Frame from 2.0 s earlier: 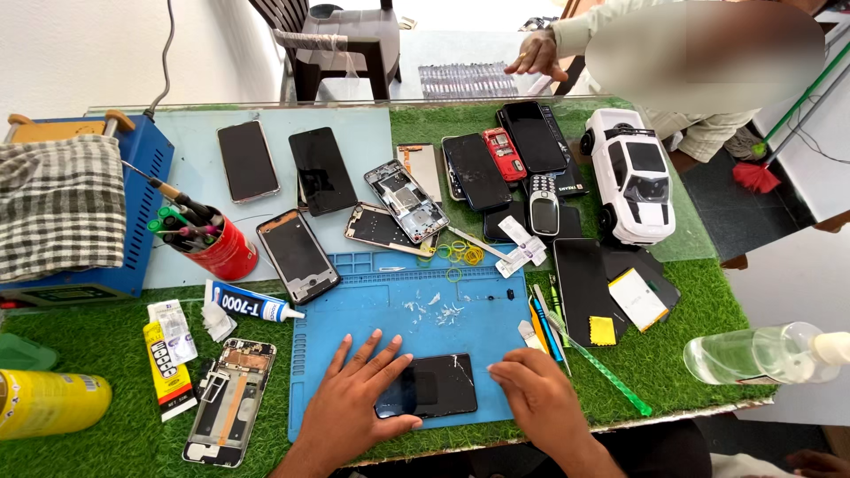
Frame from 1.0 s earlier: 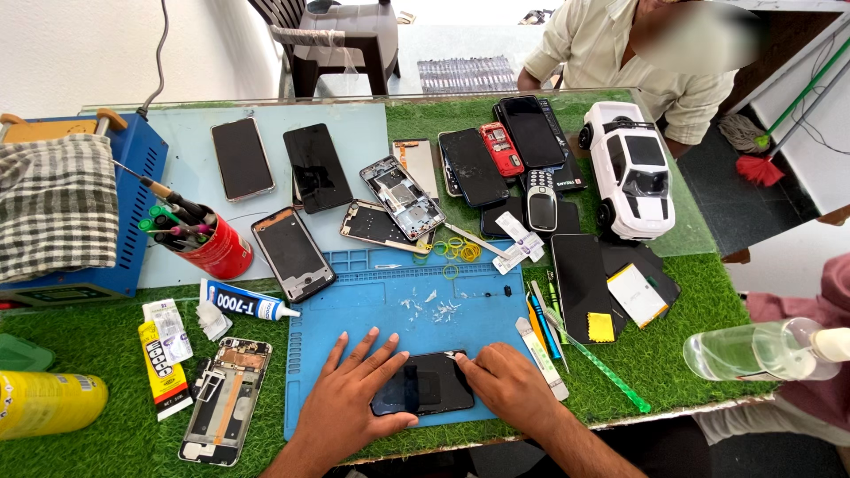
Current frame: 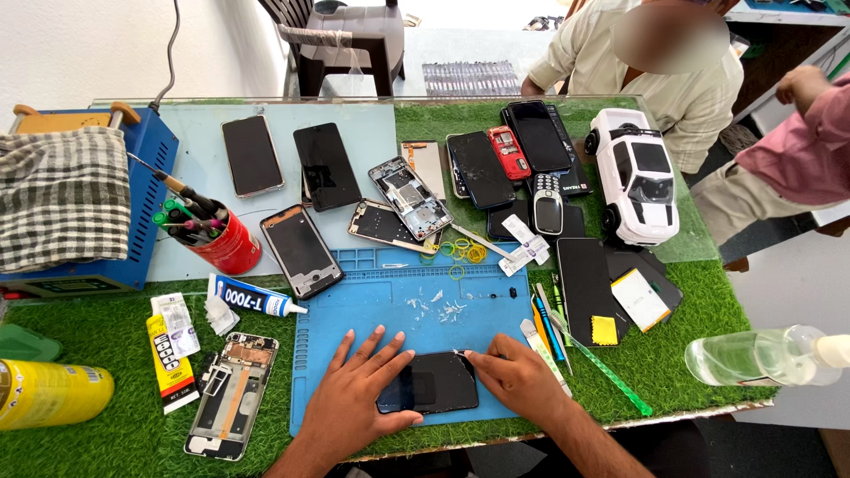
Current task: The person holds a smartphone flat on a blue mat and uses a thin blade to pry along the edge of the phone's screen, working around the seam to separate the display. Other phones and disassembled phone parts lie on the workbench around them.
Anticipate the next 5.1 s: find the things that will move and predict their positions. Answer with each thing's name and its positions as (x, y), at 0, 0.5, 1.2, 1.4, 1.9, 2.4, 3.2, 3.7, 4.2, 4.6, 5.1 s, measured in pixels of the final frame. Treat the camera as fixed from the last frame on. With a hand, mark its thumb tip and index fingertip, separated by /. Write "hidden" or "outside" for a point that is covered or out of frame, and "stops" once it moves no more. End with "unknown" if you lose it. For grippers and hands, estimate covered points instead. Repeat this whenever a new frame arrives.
thin metal blade: (460, 352) (464, 355) (459, 349) (471, 338) (476, 345) (473, 351) (481, 376) (480, 380) (483, 367) (476, 360) (471, 360)
right hand: (477, 372)/(465, 356) (480, 369)/(471, 357) (473, 366)/(464, 349) (483, 350)/(476, 340) (492, 351)/(482, 345) (483, 357)/(481, 349) (494, 380)/(491, 377) (492, 385)/(491, 386) (494, 374)/(493, 372) (490, 367)/(489, 358) (483, 367)/(483, 363)

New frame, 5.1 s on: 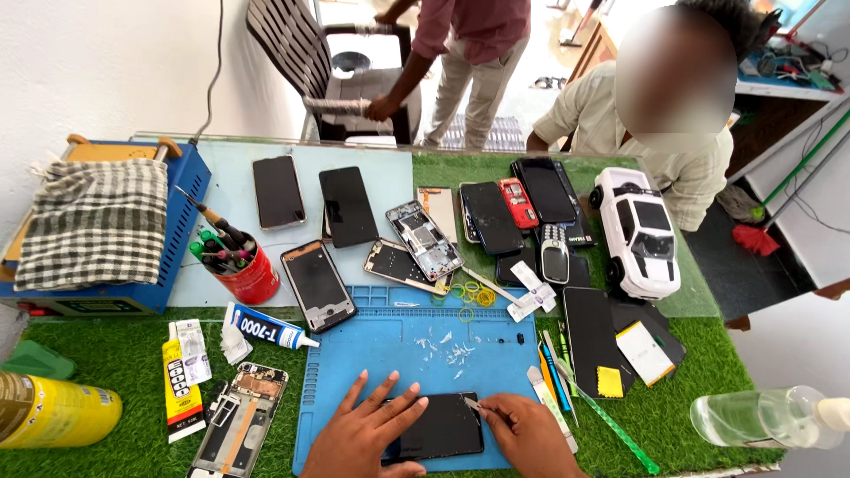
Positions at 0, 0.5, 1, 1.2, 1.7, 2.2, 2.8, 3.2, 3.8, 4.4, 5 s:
thin metal blade: (473, 404) (471, 404) (475, 398) (474, 400) (472, 399) (473, 401) (470, 402) (472, 404) (488, 387) (474, 395) (478, 408)
left hand: (421, 471)/(418, 401) (416, 460)/(415, 402) (400, 395)/(417, 371) (419, 366)/(420, 333) (409, 364)/(406, 324) (402, 357)/(415, 329) (417, 431)/(413, 379) (425, 464)/(404, 388) (426, 462)/(405, 382) (424, 454)/(407, 376) (430, 465)/(409, 390)
right hand: (485, 411)/(485, 407) (486, 415)/(486, 407) (490, 412)/(486, 399) (489, 414)/(486, 402) (487, 412)/(485, 400) (487, 414)/(484, 404) (485, 414)/(482, 404) (484, 408)/(485, 416) (496, 393)/(497, 405) (486, 405)/(487, 408) (490, 414)/(491, 415)

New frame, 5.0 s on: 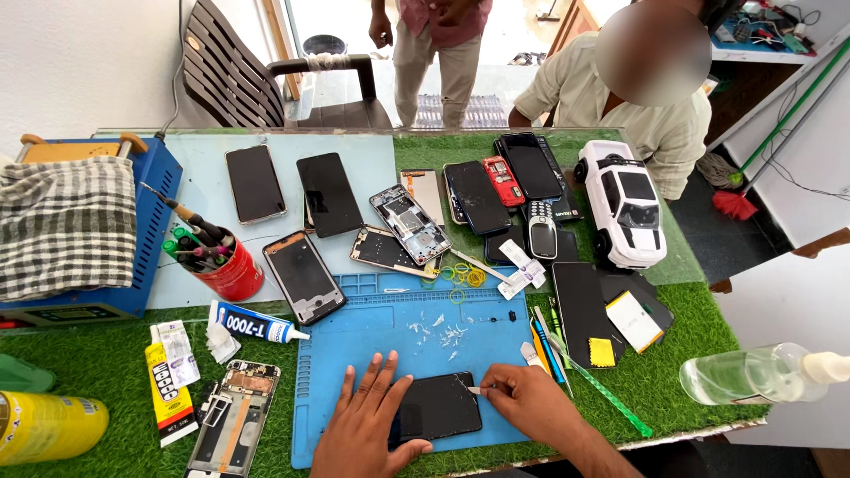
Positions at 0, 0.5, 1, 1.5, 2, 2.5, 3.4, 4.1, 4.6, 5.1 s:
thin metal blade: (474, 389) (468, 385) (472, 385) (474, 396) (457, 396) (473, 394) (467, 389) (460, 385) (460, 383) (466, 387)
left hand: (430, 448)/(405, 377) (431, 447)/(404, 373) (427, 448)/(405, 376) (429, 448)/(405, 379) (428, 445)/(406, 379) (429, 440)/(405, 374) (419, 435)/(408, 376) (269, 283)/(302, 272) (352, 337)/(343, 302) (240, 343)/(311, 296)
right hand: (487, 393)/(488, 395) (479, 390)/(482, 394) (482, 393)/(482, 393) (483, 397)/(488, 401) (468, 393)/(474, 396) (483, 392)/(488, 394) (477, 392)/(486, 395) stops

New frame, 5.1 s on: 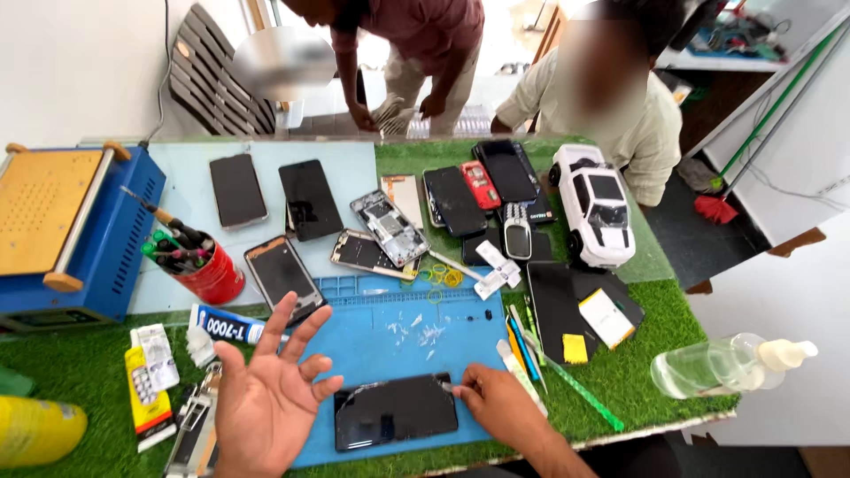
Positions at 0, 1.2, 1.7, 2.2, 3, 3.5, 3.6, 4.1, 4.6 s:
thin metal blade: (449, 388) (458, 391) (460, 396) (461, 393) (455, 397) (513, 331) (535, 343) (454, 386) (456, 392)
left hand: (219, 343)/(292, 298) (418, 454)/(393, 382) (420, 455)/(394, 385) (419, 456)/(394, 383) (416, 458)/(394, 384) (411, 444)/(391, 381) (410, 445)/(389, 383) (407, 452)/(388, 384) (415, 454)/(392, 381)
right hand: (457, 387)/(469, 389) (468, 388)/(478, 393) (472, 393)/(477, 403) (471, 392)/(480, 401) (467, 396)/(471, 407) (523, 330)/(515, 341) (543, 345)/(533, 351) (465, 385)/(469, 388) (468, 391)/(477, 396)

